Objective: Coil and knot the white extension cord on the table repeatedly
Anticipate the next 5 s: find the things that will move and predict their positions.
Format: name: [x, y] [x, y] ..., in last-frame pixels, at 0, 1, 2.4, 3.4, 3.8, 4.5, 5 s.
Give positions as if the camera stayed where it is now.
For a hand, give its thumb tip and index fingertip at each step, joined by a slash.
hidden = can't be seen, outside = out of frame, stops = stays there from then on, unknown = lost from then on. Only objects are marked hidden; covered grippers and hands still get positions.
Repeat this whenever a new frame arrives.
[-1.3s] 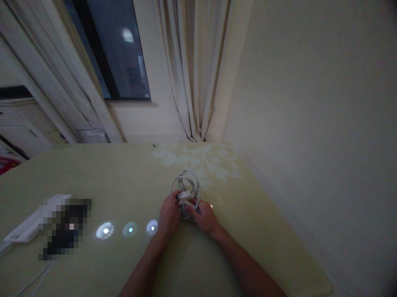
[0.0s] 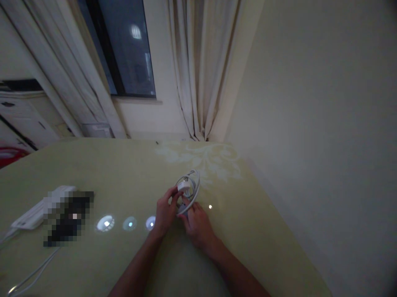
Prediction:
white extension cord: [187, 192] [169, 205] [188, 203] [183, 201] [184, 197] [188, 198] [190, 202]
left hand: [179, 192]/[180, 188] [146, 182]/[143, 181] [178, 195]/[178, 190] [171, 189]/[168, 184] [174, 200]/[176, 184] [181, 196]/[184, 193] [182, 196]/[183, 186]
right hand: [180, 212]/[181, 200] [187, 217]/[190, 217] [221, 183]/[217, 190] [191, 206]/[192, 202] [193, 200]/[192, 196] [196, 200]/[201, 184] [196, 203]/[197, 188]

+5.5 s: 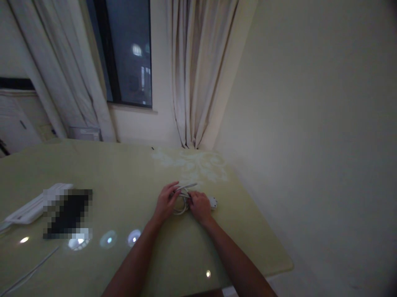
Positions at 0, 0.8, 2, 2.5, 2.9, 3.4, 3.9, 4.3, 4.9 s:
white extension cord: [184, 198] [187, 201] [175, 203] [184, 212] [185, 212] [186, 212] [189, 206] [184, 201] [183, 208]
left hand: [177, 190]/[179, 188] [156, 182]/[156, 182] [162, 195]/[164, 188] [179, 198]/[183, 196] [178, 198]/[181, 198] [180, 200]/[187, 197] [175, 194]/[175, 193] [147, 185]/[146, 185] [172, 194]/[178, 183]
right hand: [189, 199]/[188, 193] [206, 194]/[200, 193] [191, 205]/[192, 199] [187, 201]/[187, 196] [189, 199]/[184, 197] [191, 198]/[191, 189] [201, 192]/[198, 186] [201, 193]/[198, 186] [193, 197]/[190, 193]

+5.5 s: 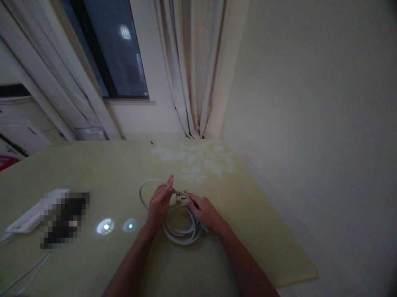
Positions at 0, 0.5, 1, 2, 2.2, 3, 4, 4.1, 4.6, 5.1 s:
white extension cord: [181, 217] [179, 210] [187, 201] [190, 187] [190, 186] [184, 169] [189, 164] [189, 163] [188, 180] [193, 174]
left hand: [172, 192]/[173, 178] [149, 183]/[141, 173] [158, 185]/[163, 183] [156, 185]/[156, 183] [170, 185]/[170, 178] [176, 165]/[178, 154] [176, 158]/[178, 159] [175, 157]/[178, 158] [182, 167]/[181, 159] [175, 165]/[175, 170]
right hand: [188, 203]/[185, 191] [193, 196]/[189, 192] [202, 186]/[203, 184] [211, 164]/[212, 162] [199, 162]/[200, 166] [201, 151]/[200, 146] [207, 148]/[208, 146] [207, 148]/[207, 145] [190, 165]/[186, 162] unknown

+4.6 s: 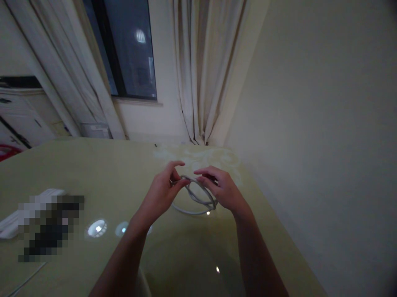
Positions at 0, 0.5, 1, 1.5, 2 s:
white extension cord: [195, 195] [200, 188] [194, 204] [199, 197] [192, 196]
left hand: [188, 179]/[187, 169] [182, 177]/[180, 182] [193, 180]/[190, 185] [183, 175]/[183, 180] [161, 162]/[163, 165]

